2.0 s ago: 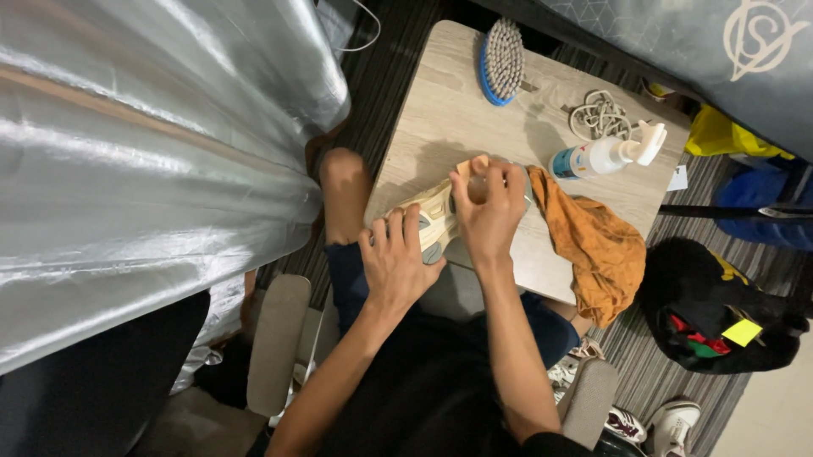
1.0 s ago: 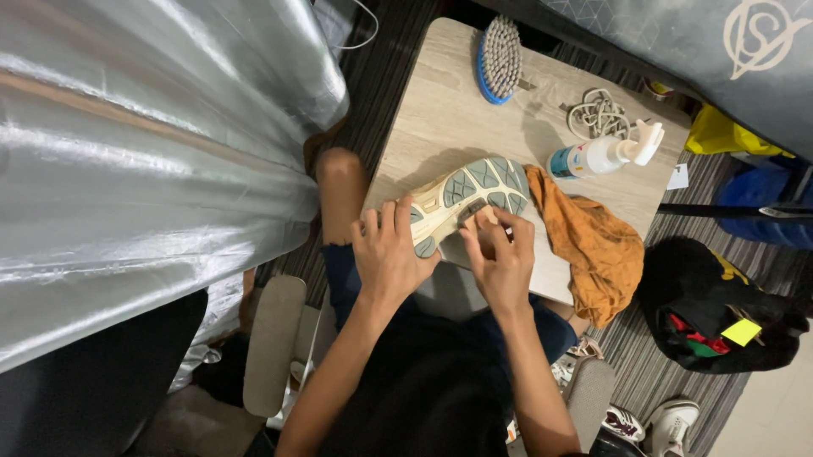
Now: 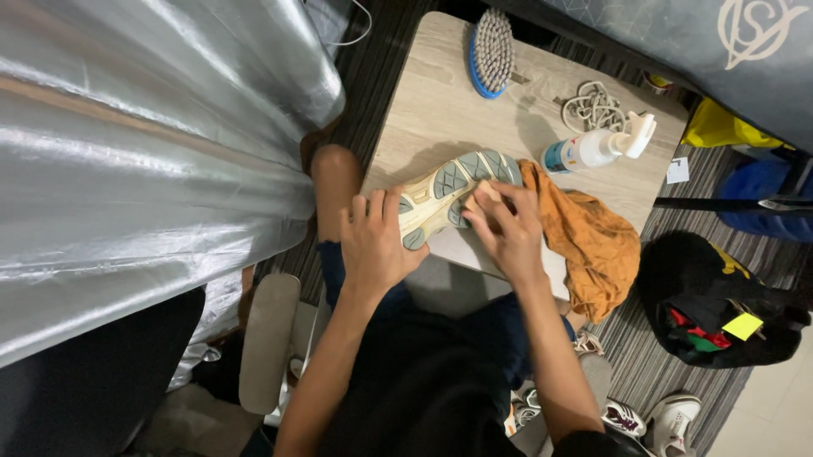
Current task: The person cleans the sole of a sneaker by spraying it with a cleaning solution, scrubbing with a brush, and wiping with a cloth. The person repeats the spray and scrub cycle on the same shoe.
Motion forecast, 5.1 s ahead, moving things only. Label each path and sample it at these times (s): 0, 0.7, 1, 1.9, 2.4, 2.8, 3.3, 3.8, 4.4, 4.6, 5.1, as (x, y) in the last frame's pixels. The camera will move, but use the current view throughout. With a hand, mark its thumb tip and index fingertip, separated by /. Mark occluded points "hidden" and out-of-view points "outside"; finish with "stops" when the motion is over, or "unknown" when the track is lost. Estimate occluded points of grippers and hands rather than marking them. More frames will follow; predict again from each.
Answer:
small wooden scrub brush: (486, 201) (495, 218) (475, 192) (489, 205) (480, 216) (481, 230) (479, 222) (465, 219) (461, 233) (461, 220) (473, 219)
right hand: (467, 210)/(480, 195) (475, 227)/(484, 212) (455, 202)/(463, 186) (475, 219)/(480, 206) (469, 232)/(468, 218) (468, 248)/(468, 234) (466, 237)/(467, 227) (450, 232)/(452, 220) (445, 246)/(448, 231) (447, 234)/(449, 219) (457, 225)/(470, 207)

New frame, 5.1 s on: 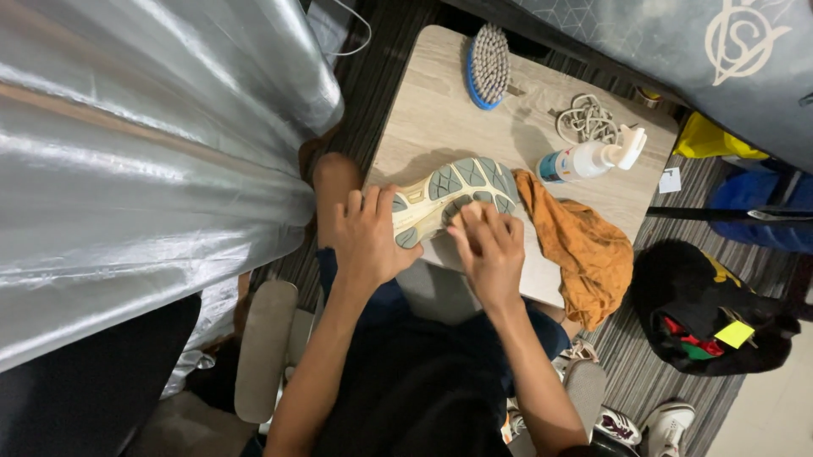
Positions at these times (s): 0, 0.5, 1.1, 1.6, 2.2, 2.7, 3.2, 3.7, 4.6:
cream sneaker with grey tread: (440, 202) (442, 204) (440, 205) (437, 205) (442, 209) (446, 233) (456, 237) (455, 221) (451, 219)
small wooden scrub brush: (469, 221) (475, 202) (466, 200) (469, 195) (464, 200) (501, 239) (493, 246) (485, 227) (464, 220)
left hand: (418, 248)/(393, 191) (422, 248)/(394, 195) (419, 248)/(393, 194) (420, 249)/(393, 193) (422, 254)/(395, 197) (424, 271)/(404, 217) (435, 309)/(416, 231) (443, 288)/(413, 233) (442, 281)/(411, 230)
right hand: (452, 227)/(466, 209) (464, 216)/(469, 198) (460, 215)/(459, 199) (462, 206)/(460, 191) (457, 213)/(456, 198) (492, 235)/(511, 214) (483, 244)/(508, 225) (470, 226)/(488, 210) (451, 227)/(464, 207)

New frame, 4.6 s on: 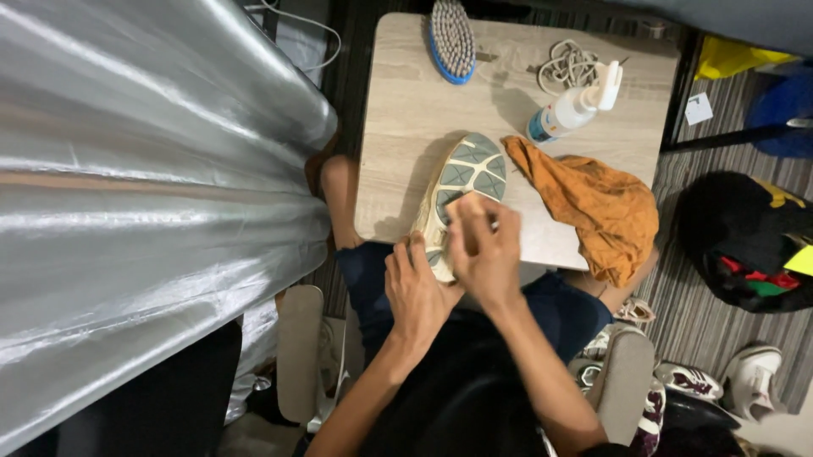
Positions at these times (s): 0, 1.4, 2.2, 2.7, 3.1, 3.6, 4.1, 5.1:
small wooden scrub brush: (467, 213) (453, 207) (455, 214) (458, 206) (447, 218) (444, 235) (480, 203) (456, 231)
right hand: (456, 223)/(464, 200) (439, 221)/(443, 198) (446, 227)/(447, 207) (448, 218)/(450, 195) (437, 233)/(436, 212) (434, 251)/(435, 230) (470, 212)/(477, 191) (448, 245)/(448, 222)

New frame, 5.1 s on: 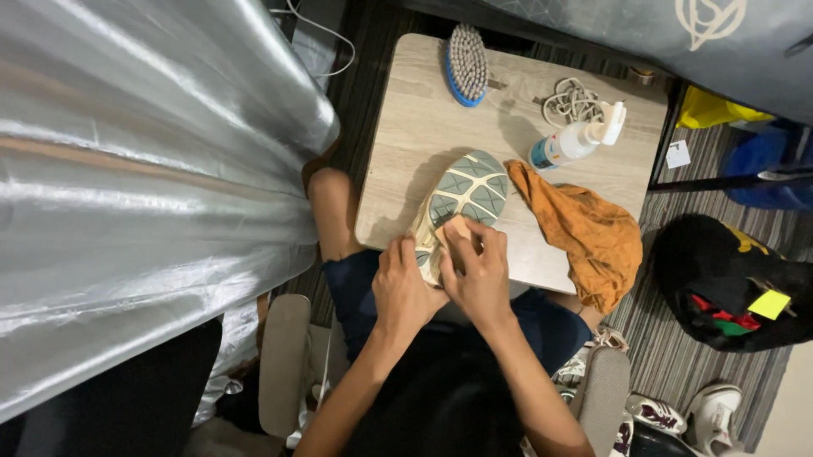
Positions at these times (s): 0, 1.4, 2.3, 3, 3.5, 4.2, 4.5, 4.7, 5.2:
cream sneaker with grey tread: (453, 222) (451, 222) (452, 223) (444, 227) (444, 235) (402, 236) (389, 219) (381, 199) (406, 179)
small wooden scrub brush: (456, 236) (452, 219) (442, 227) (477, 215) (472, 255) (464, 274) (481, 279) stops
left hand: (451, 284)/(413, 238) (455, 287)/(412, 236) (454, 284)/(413, 246) (456, 287)/(408, 233) (415, 245)/(403, 237) (370, 230)/(380, 236) (354, 226)/(365, 230) (371, 221)/(339, 209) (408, 216)/(414, 209)
right hand: (446, 250)/(450, 227) (443, 233)/(444, 212) (431, 238)/(433, 216) (468, 221)/(475, 201) (480, 254)/(488, 235) (480, 261)/(480, 244) (496, 266)/(493, 251) stops

